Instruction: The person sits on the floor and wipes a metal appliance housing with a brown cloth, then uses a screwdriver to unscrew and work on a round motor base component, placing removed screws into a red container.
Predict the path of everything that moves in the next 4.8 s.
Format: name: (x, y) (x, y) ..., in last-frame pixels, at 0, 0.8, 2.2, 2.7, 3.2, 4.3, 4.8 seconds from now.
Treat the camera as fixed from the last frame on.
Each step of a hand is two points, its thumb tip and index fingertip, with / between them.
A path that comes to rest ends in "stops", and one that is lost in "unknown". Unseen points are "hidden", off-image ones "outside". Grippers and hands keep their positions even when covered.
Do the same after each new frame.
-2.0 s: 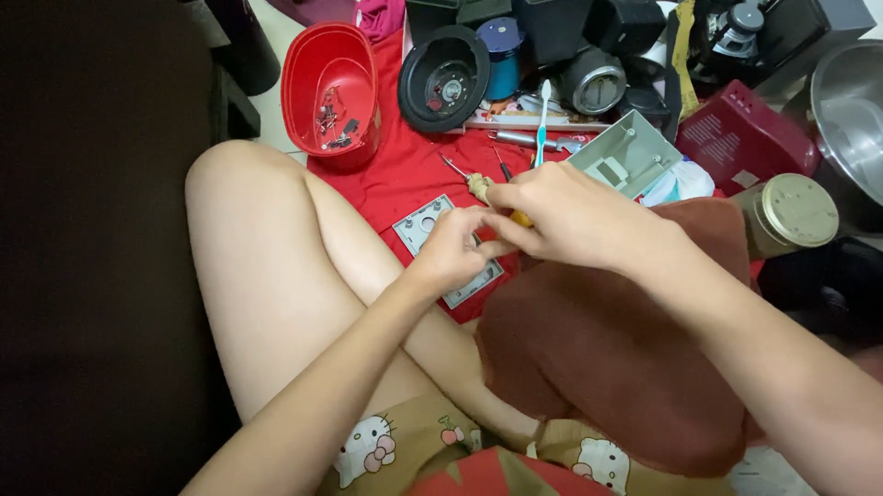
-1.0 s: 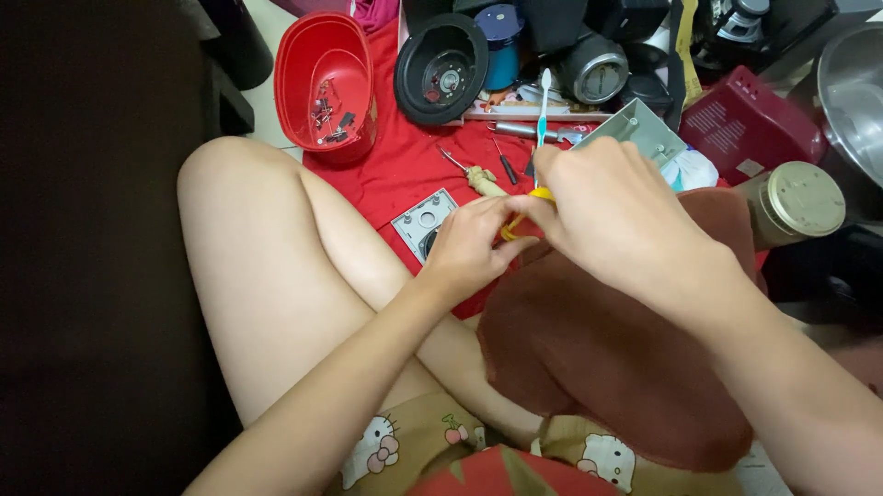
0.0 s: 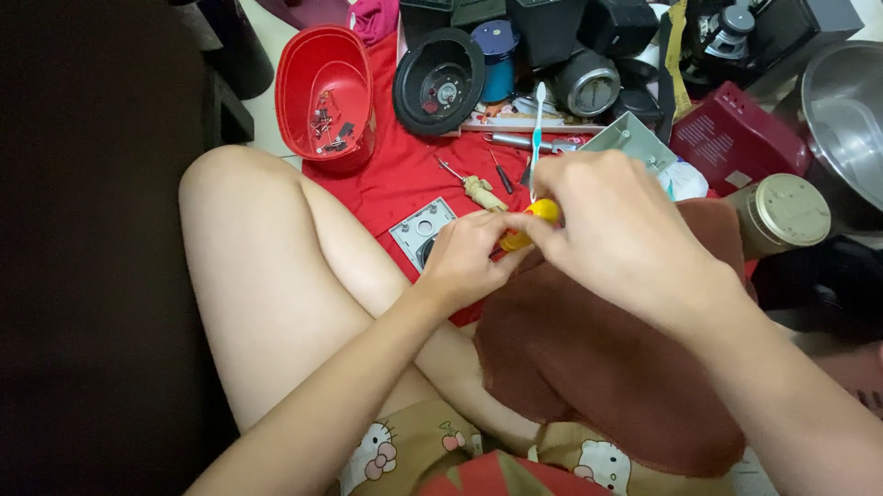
yellow and red screwdriver: (521, 234) (513, 228) (517, 230) (515, 220) (502, 233) (504, 249) (510, 233)
left hand: (522, 251)/(520, 226) (521, 246)/(508, 230) (518, 254)/(516, 241) (515, 251)/(503, 239) (508, 248)/(487, 246) (514, 263)/(488, 250) (507, 257)/(498, 250)
right hand: (533, 228)/(549, 212) (541, 225)/(562, 210) (504, 233)/(547, 218) (511, 236)/(530, 218) (524, 245)/(508, 222) (509, 275)/(506, 243) (503, 261)/(496, 215)

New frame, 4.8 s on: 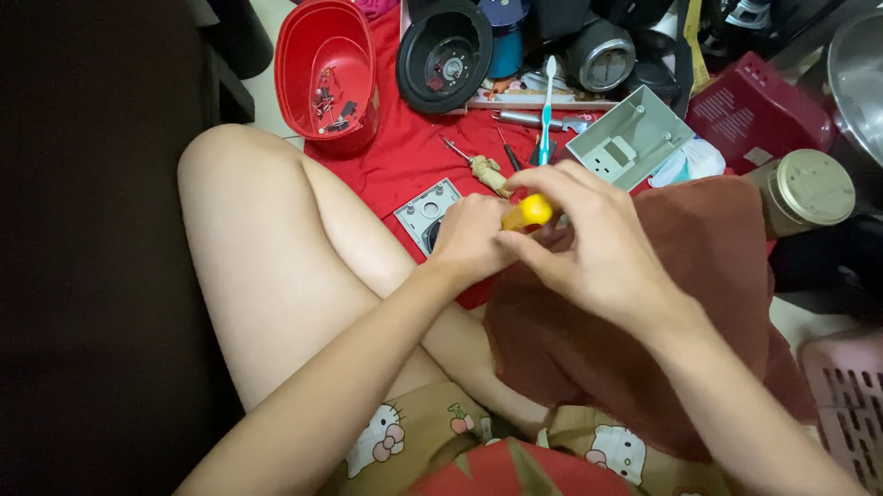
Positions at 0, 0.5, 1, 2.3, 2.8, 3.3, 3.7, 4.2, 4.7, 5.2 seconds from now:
yellow and red screwdriver: (521, 215) (566, 243) (606, 227) (650, 237) (650, 238) (663, 236) (617, 204) (510, 170) (513, 168) (473, 151)
left hand: (518, 241)/(508, 233) (494, 251)/(485, 214) (494, 243)/(491, 234) (342, 100)/(336, 102) (360, 113)/(283, 52) (357, 47)/(358, 56) (422, 165)/(418, 191) (415, 166)/(407, 192) (411, 161)/(406, 187) (447, 148)/(441, 143)
right hand: (515, 243)/(509, 196) (518, 238)/(528, 237) (551, 217)/(553, 220) (591, 218)/(596, 225) (589, 220)/(593, 226) (605, 217)/(607, 224) (555, 188)/(562, 199) (471, 184)/(473, 189) (464, 173)/(469, 180) (449, 178)/(462, 172)

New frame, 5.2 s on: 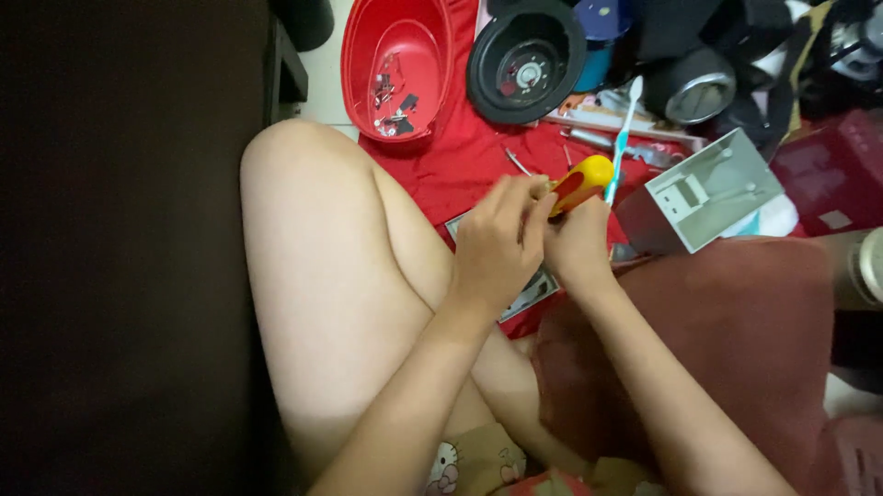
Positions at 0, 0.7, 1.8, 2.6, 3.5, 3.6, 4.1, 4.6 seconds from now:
yellow and red screwdriver: (571, 192) (557, 171) (557, 180) (573, 189) (588, 187) (591, 185) (582, 203) (564, 213)
left hand: (557, 196)/(548, 187) (562, 196)/(548, 154) (552, 219)/(560, 178) (572, 217)/(568, 212) (584, 215)/(577, 196) (582, 215)/(575, 196) (588, 216)/(588, 184) (580, 215)/(583, 205)
right hand: (529, 207)/(542, 202) (619, 158)/(606, 180) (577, 216)/(562, 172) (568, 191)/(596, 177) (570, 171)/(607, 211) (572, 178)/(610, 209) (607, 216)/(609, 178) (580, 180)/(602, 172)

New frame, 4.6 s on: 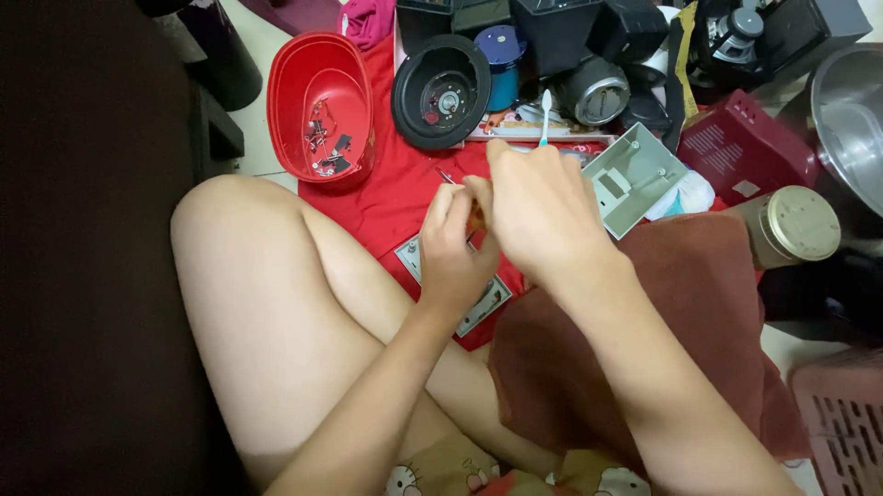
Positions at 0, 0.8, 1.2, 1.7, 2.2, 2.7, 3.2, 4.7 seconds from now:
yellow and red screwdriver: (476, 216) (483, 226) (486, 230) (505, 209) (504, 218) (490, 218) hidden (499, 230)
left hand: (492, 216)/(489, 206) (490, 207)/(491, 214) (508, 227)/(504, 222) (503, 235)/(492, 215) (509, 233)/(507, 201) (483, 214)/(489, 223) (488, 227)/(488, 204) (508, 245)/(489, 230)
right hand: (482, 184)/(504, 175) (471, 184)/(499, 194) (503, 212)/(511, 199) (495, 205)/(513, 189) (527, 229)/(513, 199) (475, 215)/(509, 219) (505, 225)/(494, 193) (515, 221)/(527, 208)

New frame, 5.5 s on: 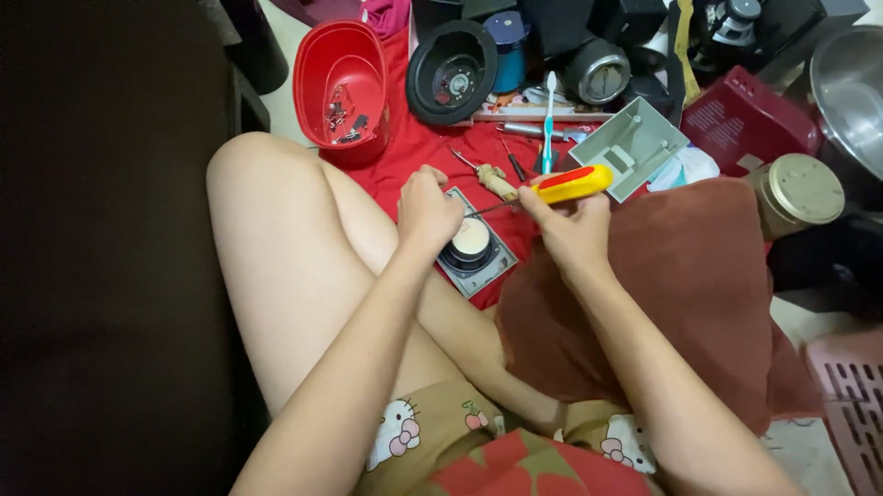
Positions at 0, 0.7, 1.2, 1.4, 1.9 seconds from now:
yellow and red screwdriver: (552, 190) (591, 194) (654, 207) (653, 207) (650, 216)
left hand: (448, 202)/(444, 182) (481, 173)/(473, 212) (445, 175)/(439, 201) (348, 78)/(342, 104) (357, 72)/(348, 81)
right hand: (516, 191)/(531, 182) (570, 185)/(578, 180) (650, 189)/(647, 195) (648, 189)/(647, 195) (643, 197)/(642, 200)

